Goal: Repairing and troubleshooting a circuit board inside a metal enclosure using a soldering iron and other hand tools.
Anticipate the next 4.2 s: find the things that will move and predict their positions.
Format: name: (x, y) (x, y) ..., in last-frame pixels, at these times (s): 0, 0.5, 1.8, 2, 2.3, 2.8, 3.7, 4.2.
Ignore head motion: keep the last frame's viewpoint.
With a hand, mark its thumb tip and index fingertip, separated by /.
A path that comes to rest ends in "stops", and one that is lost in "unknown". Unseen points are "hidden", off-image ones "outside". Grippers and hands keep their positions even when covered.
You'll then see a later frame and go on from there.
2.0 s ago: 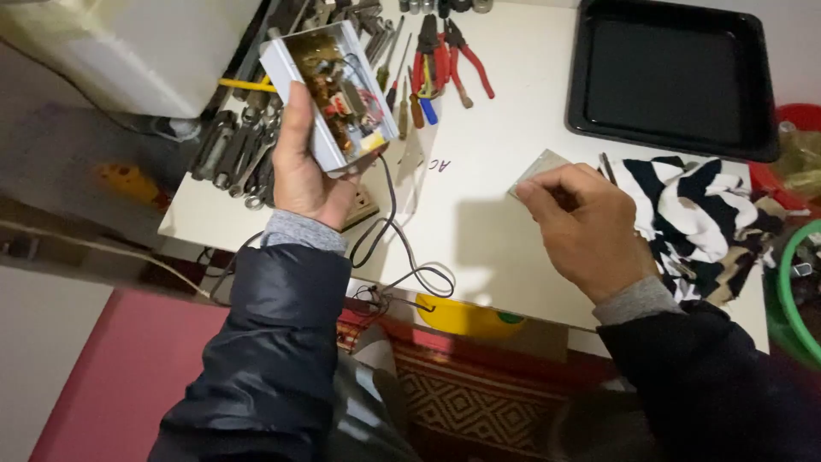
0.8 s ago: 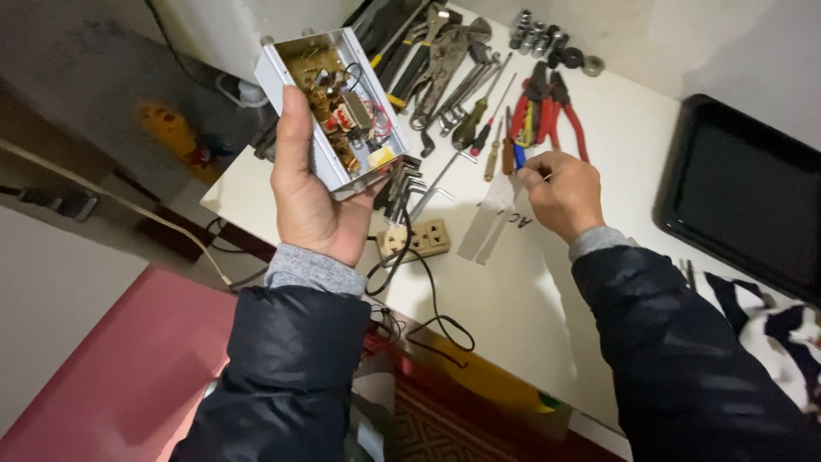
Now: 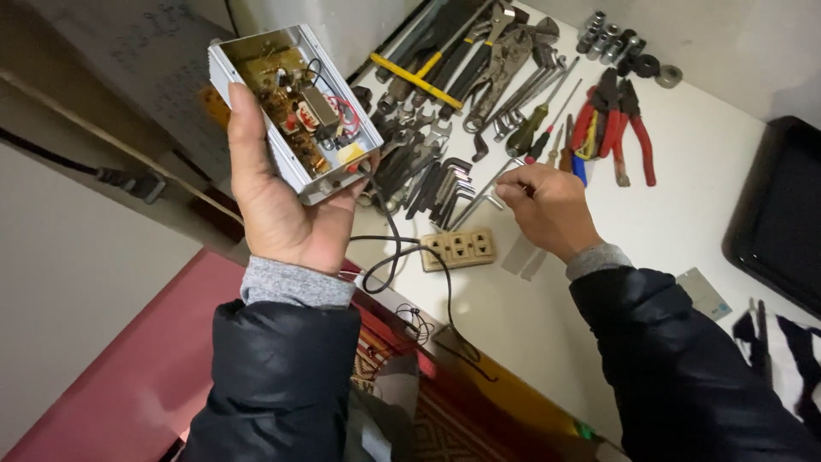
open metal enclosure with circuit board: (298, 112) (325, 108) (397, 112) (394, 113) (394, 111) (387, 115) (333, 114) (332, 114)
left hand: (237, 103)/(294, 76) (268, 96)/(327, 68) (356, 92)/(400, 65) (353, 93)/(396, 65) (354, 92)/(392, 65) (344, 97)/(390, 69) (274, 98)/(337, 70) (273, 97)/(330, 70)
right hand: (505, 190)/(502, 187) (552, 208)/(550, 203) (603, 180)/(618, 172) (599, 175)/(637, 155) (606, 163)/(623, 145) (618, 164)/(609, 154) (514, 218)/(514, 205) (472, 170)/(472, 162)

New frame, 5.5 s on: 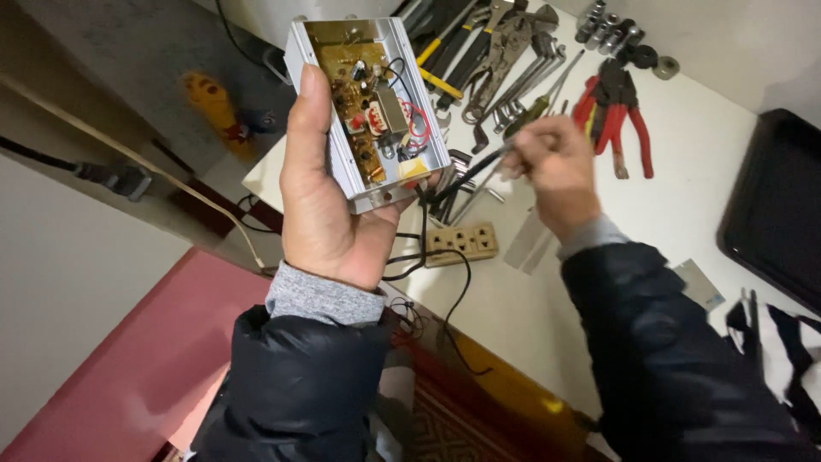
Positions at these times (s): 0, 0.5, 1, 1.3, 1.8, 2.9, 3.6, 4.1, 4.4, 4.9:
open metal enclosure with circuit board: (368, 112) (518, 164) (702, 214) (708, 208) (768, 228) outside outside outside outside outside
black tweezers: (477, 169) (575, 266) (586, 280) (593, 287) outside outside outside outside outside outside
left hand: (308, 88)/(370, 68) (487, 151)/(524, 109) (651, 178)/(728, 171) (653, 172)/(706, 150) (728, 211)/(772, 189) outside outside outside outside outside
right hand: (524, 140)/(526, 133) (634, 269)/(620, 269) (581, 276)/(584, 265) (602, 295)/(605, 294) outside outside outside outside outside outside

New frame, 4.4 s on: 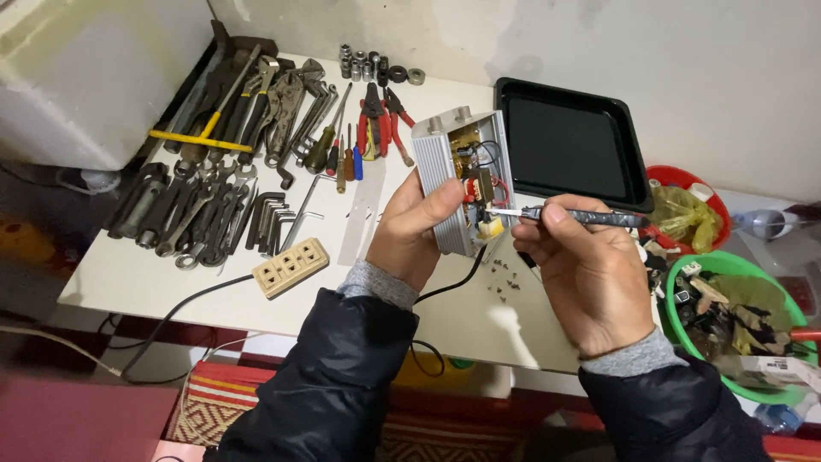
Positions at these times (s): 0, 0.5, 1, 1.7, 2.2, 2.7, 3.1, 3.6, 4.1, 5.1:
open metal enclosure with circuit board: (463, 181) (464, 182) (464, 181) (460, 181) (474, 187) (473, 188) (479, 191) (466, 182) (468, 181) (473, 197)
black tweezers: (570, 216) (572, 217) (569, 216) (598, 216) (593, 219) (592, 219) (591, 218) (598, 227) (596, 237) (608, 228)
left hand: (452, 190)/(469, 152) (452, 188)/(469, 158) (448, 183)/(471, 158) (435, 169)/(470, 158) (462, 186)/(481, 169) (461, 187)/(481, 160) (471, 194)/(483, 175) (440, 170)/(476, 169) (438, 164)/(481, 161) (448, 174)/(486, 185)
right hand: (559, 214)/(552, 206) (561, 217)/(559, 206) (570, 211)/(563, 211) (583, 214)/(587, 200) (564, 220)/(571, 207) (571, 220)/(575, 205) (570, 218)/(571, 207) (567, 234)/(580, 217) (555, 244)/(579, 224) (564, 241)/(595, 215)

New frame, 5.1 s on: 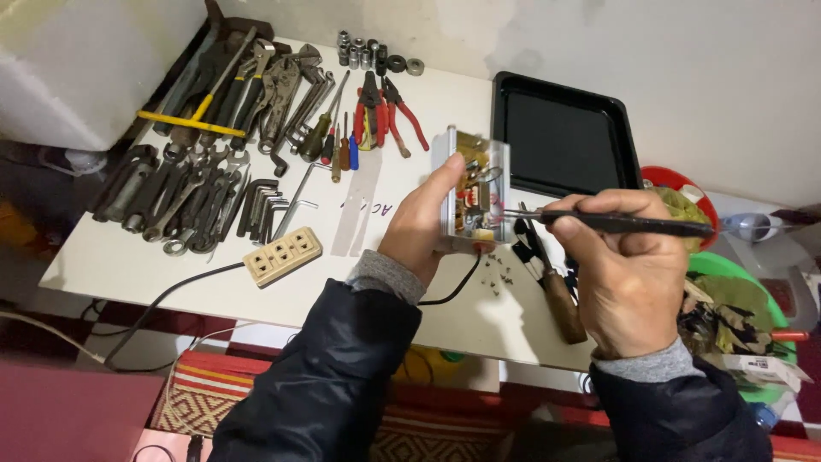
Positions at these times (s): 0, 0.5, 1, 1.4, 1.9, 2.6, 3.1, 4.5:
open metal enclosure with circuit board: (472, 190) (426, 231) (411, 238) (403, 240) (401, 228) (401, 228) (401, 228) hidden
black tweezers: (609, 222) (610, 219) (617, 224) (630, 219) (554, 245) (411, 220) (366, 188) (334, 168)
left hand: (451, 164)/(488, 176) (414, 203)/(434, 219) (406, 221)/(394, 242) (409, 226)/(380, 220) (539, 259)/(551, 236) (405, 216)/(415, 183) (363, 197)/(375, 173) (324, 183)/(351, 166)
right hand: (565, 234)/(597, 208) (600, 214)/(594, 209) (626, 219)/(607, 211) (651, 232)/(648, 216) (589, 258)/(578, 243) (458, 196)/(452, 192) (344, 160)/(349, 150) (324, 152)/(332, 151)

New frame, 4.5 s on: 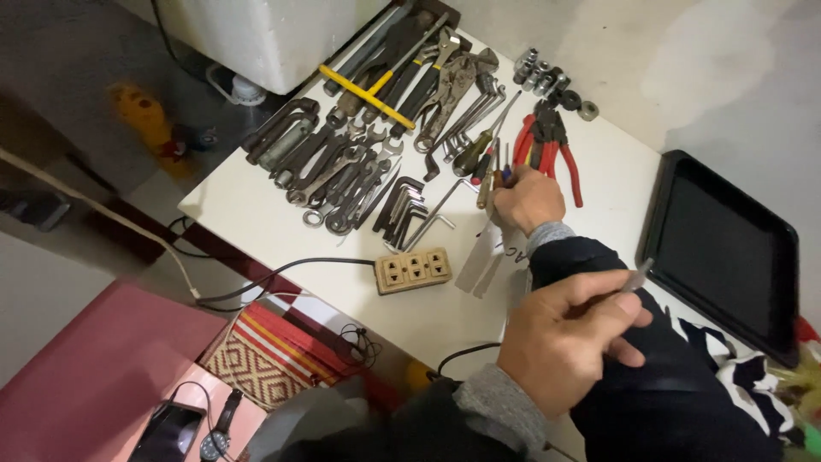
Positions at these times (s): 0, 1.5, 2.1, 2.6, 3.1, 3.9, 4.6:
black tweezers: (629, 285) (631, 282) (654, 305) (664, 317) (681, 330) (695, 348) (695, 355)
amber-handled screwdriver: (498, 173) (591, 235) (662, 329) (651, 344) (646, 351) (639, 368) (643, 372)
left hand: (626, 305)/(639, 285) (634, 302)/(631, 274) (652, 324)/(660, 291) (659, 333)/(663, 304) (671, 347)/(688, 342) (692, 364)/(701, 343) (709, 369)/(712, 354)
right hand: (504, 194)/(508, 193) (630, 278)/(627, 269) (728, 419)/(714, 366) (727, 437)/(717, 385) (705, 439)/(708, 383) outside/(715, 410) outside/(719, 415)

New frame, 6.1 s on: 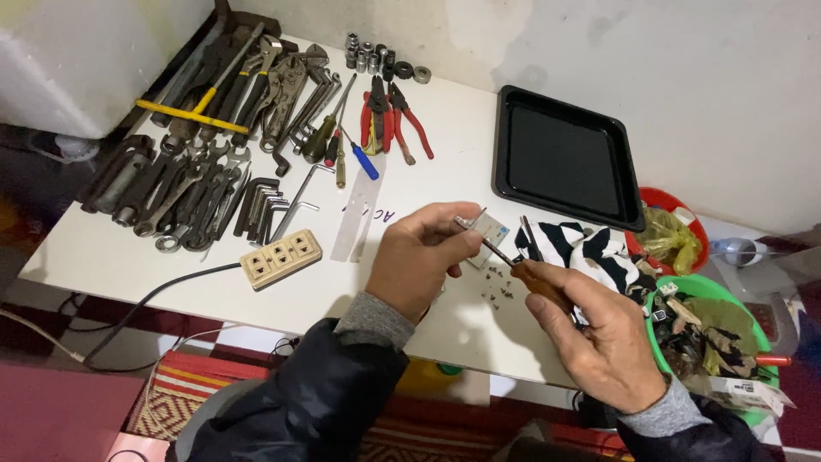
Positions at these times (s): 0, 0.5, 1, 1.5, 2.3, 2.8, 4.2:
black tweezers: (471, 225) (456, 221) (453, 252) (466, 248) (474, 250) stops
amber-handled screwdriver: (518, 268) (560, 241) (540, 256) (526, 267) (531, 267) (528, 275) (535, 273)
left hand: (473, 241)/(479, 213) (453, 225)/(458, 206) (459, 218)/(474, 209) (474, 226)/(484, 222) (485, 234)/(493, 233) (490, 226)/(492, 242) (484, 243)/(491, 237)
right hand: (534, 308)/(527, 266) (581, 276)/(572, 237) (563, 290)/(550, 258) (545, 301)/(537, 265) (542, 298)/(536, 268) (535, 304)/(527, 284) (540, 298)/(537, 280)

